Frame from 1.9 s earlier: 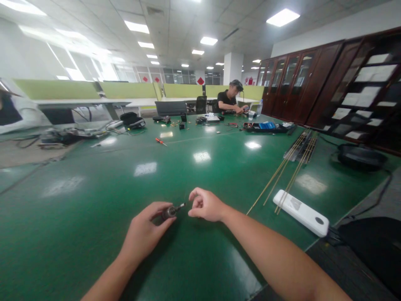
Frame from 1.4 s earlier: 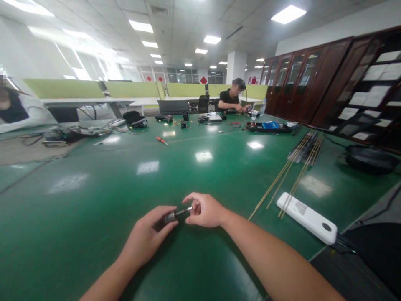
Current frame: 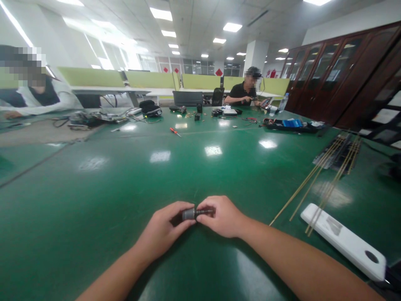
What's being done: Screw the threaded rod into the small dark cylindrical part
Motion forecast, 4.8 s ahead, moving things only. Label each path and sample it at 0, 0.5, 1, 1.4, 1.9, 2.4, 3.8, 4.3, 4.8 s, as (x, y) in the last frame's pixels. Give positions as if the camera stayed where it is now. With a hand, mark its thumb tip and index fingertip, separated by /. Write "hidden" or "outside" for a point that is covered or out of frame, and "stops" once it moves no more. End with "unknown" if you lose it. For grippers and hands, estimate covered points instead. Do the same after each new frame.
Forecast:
small dark cylindrical part with threaded rod: (190, 215) (189, 215) (189, 214) (189, 214) (188, 213) (187, 212) (184, 210) stops
left hand: (193, 220)/(193, 210) (192, 220)/(193, 209) (192, 221)/(192, 209) (190, 221)/(190, 207) (189, 220)/(189, 207) (189, 219)/(189, 206) (187, 218)/(186, 204) stops
right hand: (199, 219)/(196, 215) (198, 218)/(197, 217) (198, 218)/(196, 216) (199, 216)/(198, 215) (199, 217)/(199, 214) (201, 215)/(200, 213) (202, 212)/(201, 211) stops

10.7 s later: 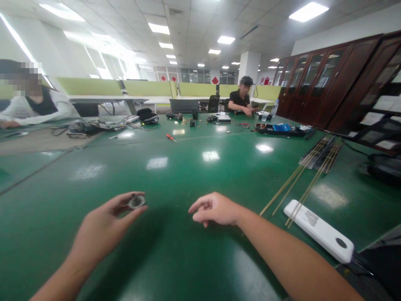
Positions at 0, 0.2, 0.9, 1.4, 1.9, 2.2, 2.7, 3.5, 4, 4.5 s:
small dark cylindrical part with threaded rod: hidden (174, 203) (181, 215) stops
right hand: (193, 223)/(189, 216) (199, 209)/(197, 199) (193, 221)/(190, 212) (190, 219)/(189, 216) stops

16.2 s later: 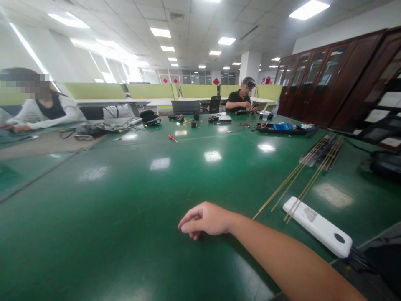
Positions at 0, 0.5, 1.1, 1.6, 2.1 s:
small dark cylindrical part with threaded rod: hidden hidden (160, 195) (182, 209) (184, 211)
right hand: (180, 233)/(178, 230) (179, 234)/(178, 230) (195, 210)/(192, 204) (197, 217)/(191, 203) (195, 216)/(192, 208)

